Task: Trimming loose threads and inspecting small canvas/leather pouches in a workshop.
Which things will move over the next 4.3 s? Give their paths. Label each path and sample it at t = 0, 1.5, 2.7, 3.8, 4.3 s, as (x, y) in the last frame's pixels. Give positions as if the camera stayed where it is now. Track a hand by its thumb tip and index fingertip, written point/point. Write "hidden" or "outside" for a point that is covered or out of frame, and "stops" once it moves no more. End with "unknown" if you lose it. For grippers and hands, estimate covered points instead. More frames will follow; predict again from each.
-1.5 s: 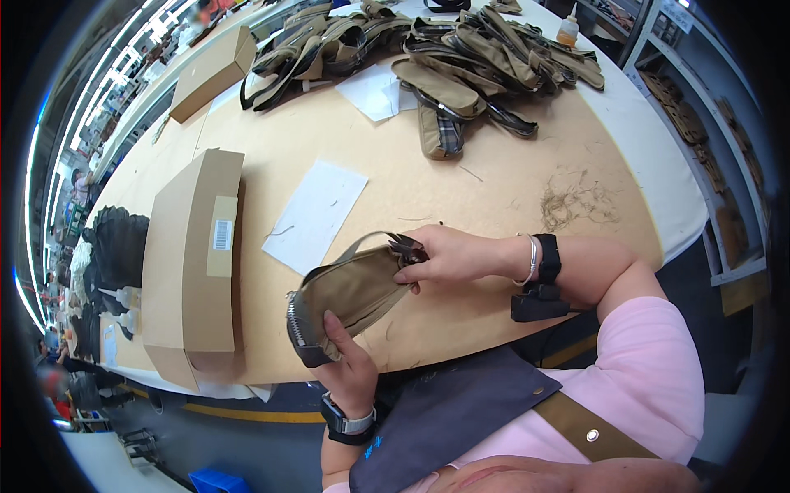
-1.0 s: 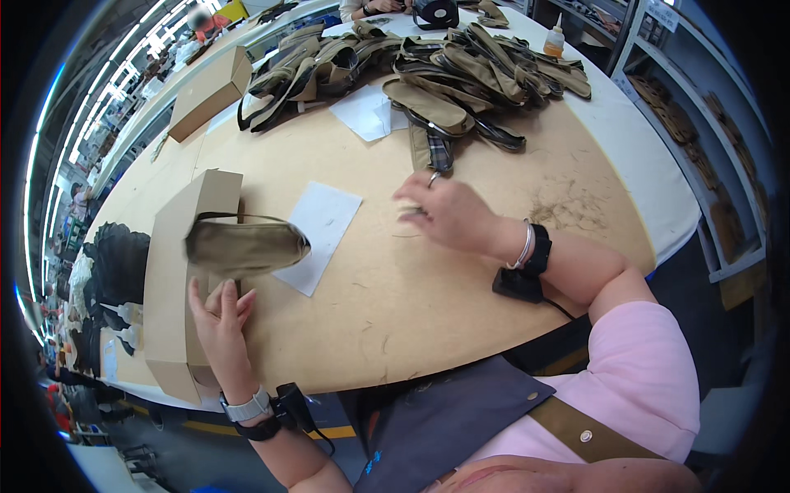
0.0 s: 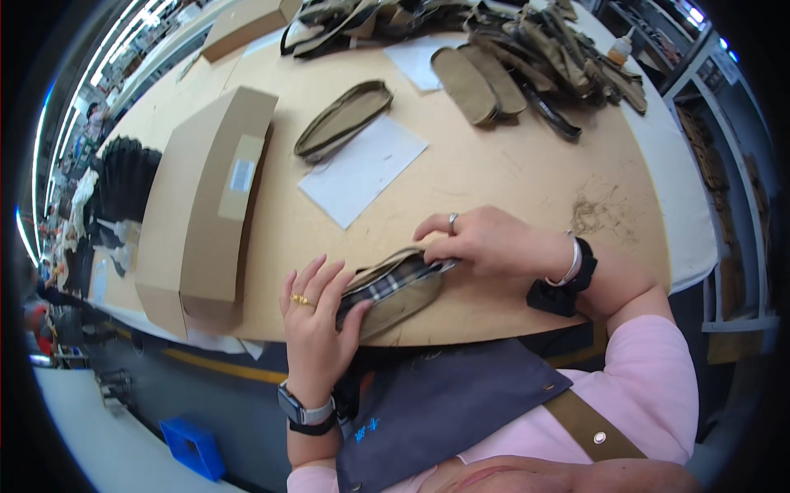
khaki canvas zip pouch: (393, 292) (378, 258) (391, 247) stops
metal thread snips: (442, 263) (435, 272) (435, 286) (425, 287) (426, 280)
left hand: (360, 305)/(349, 276) (398, 304)/(399, 295) (393, 290)/(391, 283) (393, 293)/(391, 283) (397, 295)/(391, 283)
right hand: (458, 262)/(437, 263) (440, 278)/(427, 262) (444, 302)/(461, 286) (438, 301)/(455, 288) (429, 295)/(454, 282)

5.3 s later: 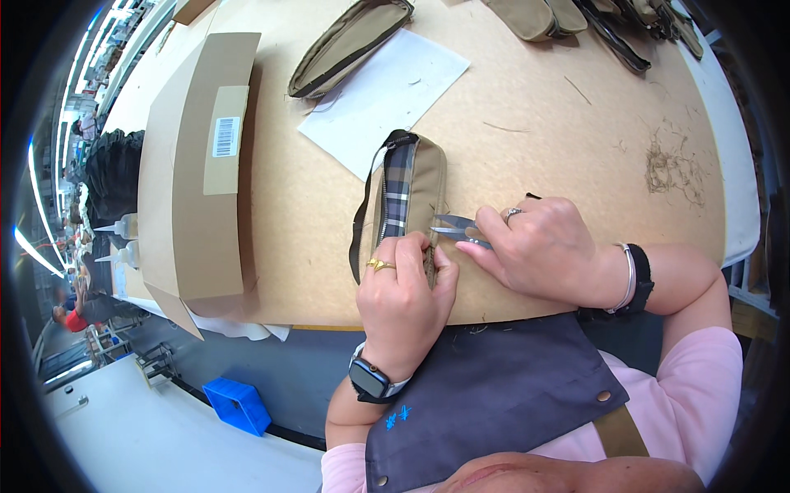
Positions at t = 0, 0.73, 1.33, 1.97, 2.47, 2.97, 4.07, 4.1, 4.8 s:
metal thread snips: (463, 229) (467, 233) (480, 215) (465, 234) (456, 233) (456, 235) (471, 246) (471, 245) (467, 253)
left hand: (434, 253)/(423, 244) (433, 253)/(424, 246) (435, 247)/(433, 229) (415, 227)/(410, 228) (414, 226)/(408, 224) (415, 227)/(409, 224) (423, 253)/(422, 251) (421, 252)/(421, 251) (417, 252)/(418, 244)
right hand: (466, 249)/(503, 237) (472, 250)/(506, 244) (483, 234)/(515, 219) (471, 253)/(505, 236) (462, 253)/(494, 237) (462, 252)/(493, 238) (481, 263)/(510, 245) (480, 264)/(509, 246) (474, 275)/(504, 252)

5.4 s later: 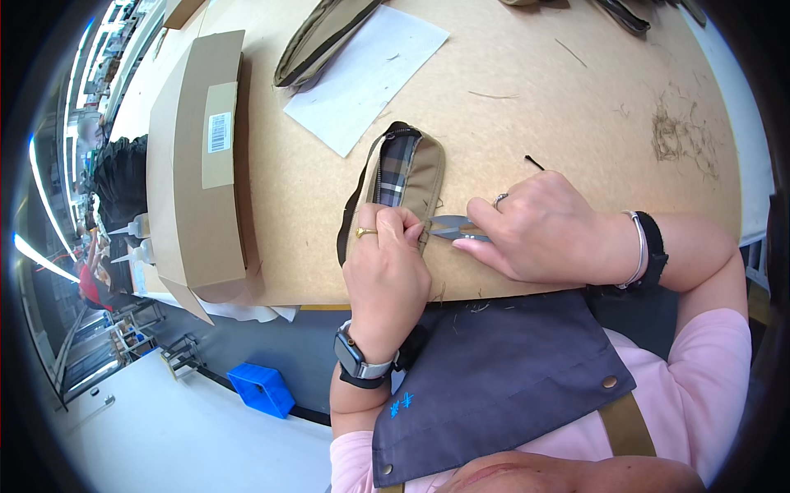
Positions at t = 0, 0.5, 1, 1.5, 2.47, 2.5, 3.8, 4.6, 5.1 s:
khaki canvas zip pouch: (402, 185) (402, 184) (403, 183) (401, 191) (400, 191) (401, 190) (398, 195) (398, 193) (395, 203)
metal thread snips: (460, 228) (452, 228) (451, 228) (458, 216) (452, 236) (453, 235) (450, 242) (445, 244) (451, 250)
left hand: (406, 227)/(407, 223) (405, 224)/(405, 223) (409, 224)/(406, 221) (398, 234)/(398, 236) (405, 234)/(402, 236) (405, 234)/(401, 237) (400, 245)/(399, 241) (402, 243)/(400, 243) (412, 268)/(401, 254)
right hand: (470, 251)/(498, 226) (460, 251)/(490, 228) (459, 249)/(489, 228) (466, 238)/(499, 220) (462, 254)/(496, 234) (462, 253)/(496, 233) (459, 260)/(493, 238) (453, 264)/(484, 243) (461, 269)/(491, 249)

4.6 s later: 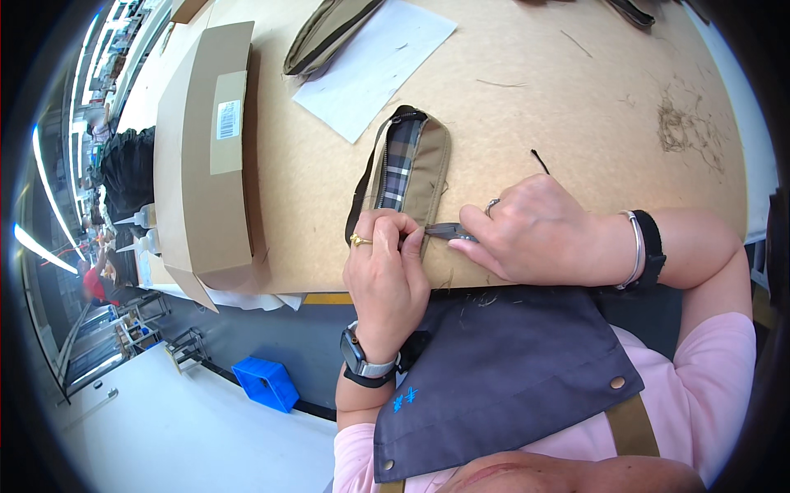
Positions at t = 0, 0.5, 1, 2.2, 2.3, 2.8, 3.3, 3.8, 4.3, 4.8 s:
khaki canvas zip pouch: (406, 180) (403, 190) (402, 188) (403, 186) (403, 186) (400, 187) (400, 203) (401, 202) (422, 243) (441, 235)
metal thread snips: (453, 232) (459, 238) (453, 240) (450, 242) (449, 242) (447, 243) (451, 224) (465, 210) (477, 186) (477, 172)
left hand: (409, 230)/(408, 231) (420, 255)/(409, 241) (406, 242)/(408, 240) (412, 244)/(410, 241) (411, 243)/(409, 240) (410, 243)/(408, 238) (367, 282)/(374, 298) (395, 288)/(391, 270) (371, 252)/(347, 230) (437, 211)/(433, 198)
right hand: (461, 251)/(491, 231) (469, 257)/(499, 237) (466, 257)/(500, 238) (463, 258)/(493, 239) (464, 257)/(493, 238) (459, 258)/(491, 243) (461, 243)/(492, 226) (466, 232)/(502, 213) (475, 213)/(505, 192) (473, 198)/(507, 180)

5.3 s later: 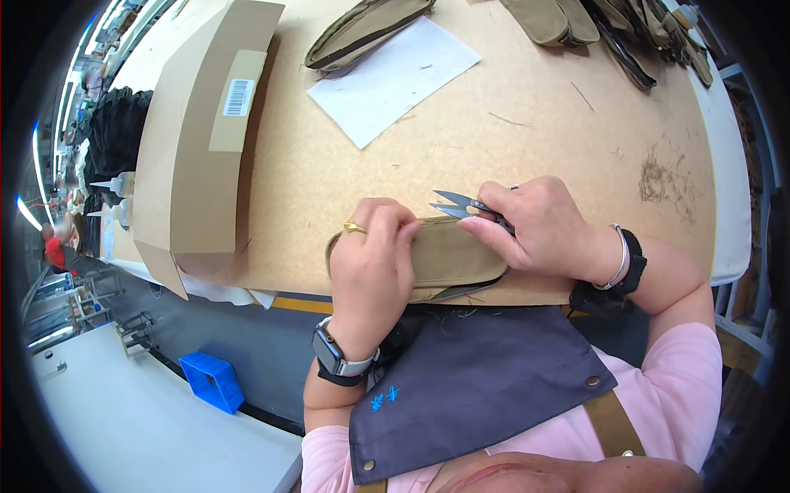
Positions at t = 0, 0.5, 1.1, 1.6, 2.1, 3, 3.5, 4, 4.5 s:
metal thread snips: (467, 207) (465, 209) (466, 209) (462, 211) (459, 216) (457, 218) (457, 220) (449, 221) (445, 221)
left hand: (403, 225)/(400, 218) (408, 219)/(408, 213) (418, 214)/(418, 202) (410, 222)/(410, 216) (408, 219)/(409, 218) (409, 216)/(410, 212) (410, 217)/(412, 215) (400, 214)/(402, 211) (401, 217)/(403, 213)

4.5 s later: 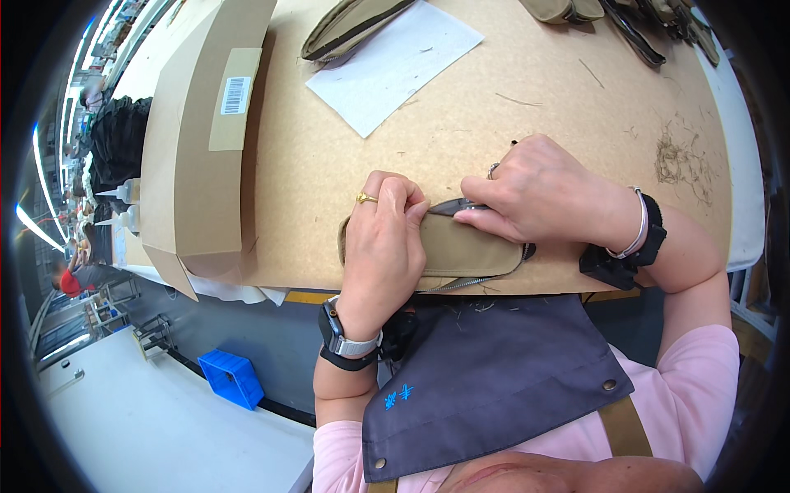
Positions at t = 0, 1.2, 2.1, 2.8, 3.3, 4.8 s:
metal thread snips: (457, 207) (451, 211) (450, 210) (451, 209) (450, 211) (428, 205)
left hand: (411, 205)/(413, 201) (408, 220)/(405, 218) unknown
right hand: (467, 220)/(500, 197) (465, 225)/(496, 201) (461, 223)/(496, 200) (461, 224)/(494, 198) (460, 226)/(493, 201) (443, 218)/(478, 193)

